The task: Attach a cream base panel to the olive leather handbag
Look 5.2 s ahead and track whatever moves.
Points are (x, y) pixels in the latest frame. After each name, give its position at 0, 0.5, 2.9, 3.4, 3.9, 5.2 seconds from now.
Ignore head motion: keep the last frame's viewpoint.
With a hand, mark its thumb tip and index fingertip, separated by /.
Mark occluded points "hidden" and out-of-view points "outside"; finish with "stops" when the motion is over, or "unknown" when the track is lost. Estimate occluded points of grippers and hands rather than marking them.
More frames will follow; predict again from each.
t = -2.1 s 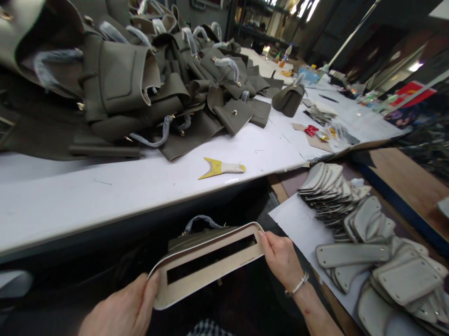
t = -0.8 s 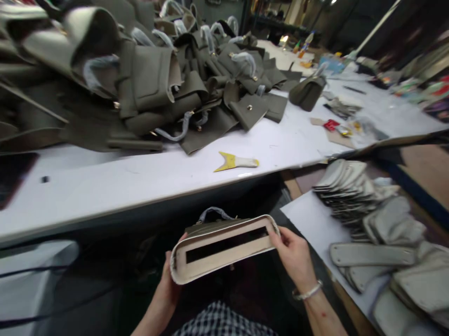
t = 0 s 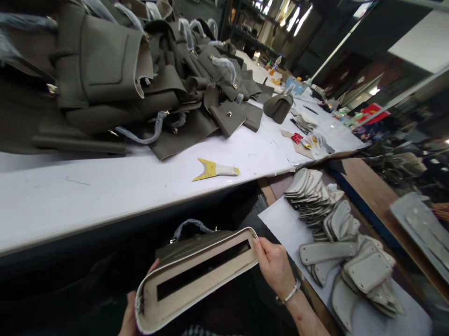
olive leather handbag: (198, 274) (208, 262) (144, 304) stops
left hand: (130, 278)/(152, 261) (130, 288)/(157, 262) unknown

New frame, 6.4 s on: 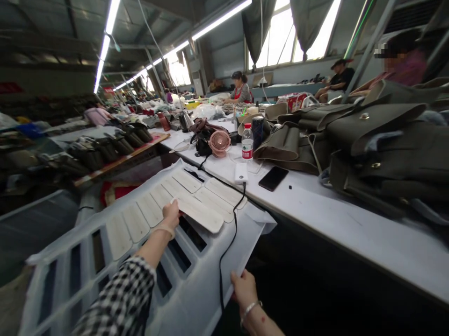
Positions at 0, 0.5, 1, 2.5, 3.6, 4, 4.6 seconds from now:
cream base panel: (199, 212) (213, 207) (254, 209) hidden outside outside outside
left hand: (179, 197)/(180, 198) (191, 187)/(193, 187) (225, 173)/(225, 176) outside outside outside outside
right hand: (228, 274)/(230, 275) (231, 278)/(230, 276) (284, 284)/(282, 275) unknown

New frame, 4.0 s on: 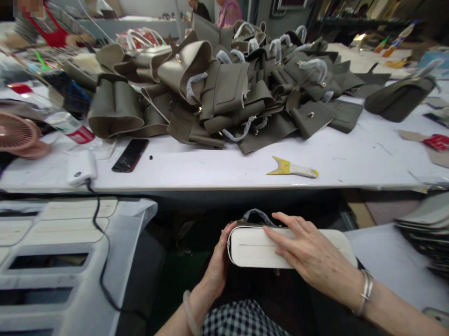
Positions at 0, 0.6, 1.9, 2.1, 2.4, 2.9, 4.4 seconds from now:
cream base panel: (291, 248) (289, 245) (290, 250) (289, 258) (289, 249) (292, 247) (290, 250)
left hand: (221, 230)/(235, 224) (223, 229)/(237, 223) (223, 233)/(236, 225) (223, 233)/(237, 225) (223, 233)/(237, 226) (229, 239)/(238, 224) (224, 234)/(236, 226)
right hand: (282, 243)/(264, 231) (281, 241)/(267, 232) (282, 242)/(269, 233) (281, 250)/(269, 238) (277, 245)/(267, 235) (271, 256)/(264, 234) (267, 247)/(249, 235)

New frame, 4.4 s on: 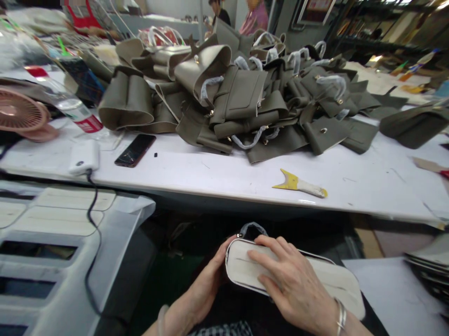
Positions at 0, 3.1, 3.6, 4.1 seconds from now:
olive leather handbag: (289, 276) (280, 262) (285, 263) (275, 260)
cream base panel: (293, 279) (287, 268) (285, 266) (283, 266)
left hand: (222, 248)/(235, 239) (299, 282)/(332, 290) (309, 288)/(332, 292) (301, 283)/(334, 289)
right hand: (268, 271)/(249, 254) (327, 266)/(300, 257) unknown

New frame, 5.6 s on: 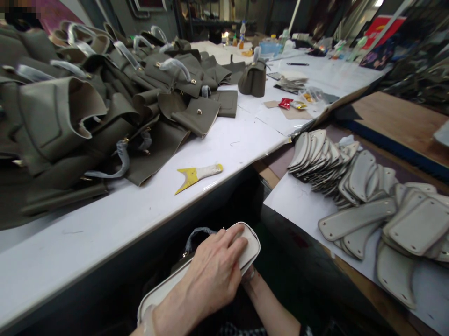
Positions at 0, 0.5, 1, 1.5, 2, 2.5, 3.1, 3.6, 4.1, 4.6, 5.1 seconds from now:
olive leather handbag: (199, 274) (197, 276) (197, 273) (195, 276) (193, 277) (192, 271) (194, 274) (203, 276) (200, 277) (196, 285) (216, 263)
cream base panel: (200, 278) (199, 280) (198, 278) (196, 282) (194, 284) (193, 279) (195, 279) (205, 281) (202, 282) (198, 289) (218, 268)
left hand: (233, 263)/(246, 253) (233, 262)/(247, 252) (241, 257)/(251, 240) (245, 257)/(252, 248) (240, 262)/(252, 248) (242, 262)/(250, 244) (229, 260)/(244, 248) (237, 238)/(240, 244) (234, 227)/(241, 229) (234, 228)/(241, 230) (165, 235)/(176, 225)

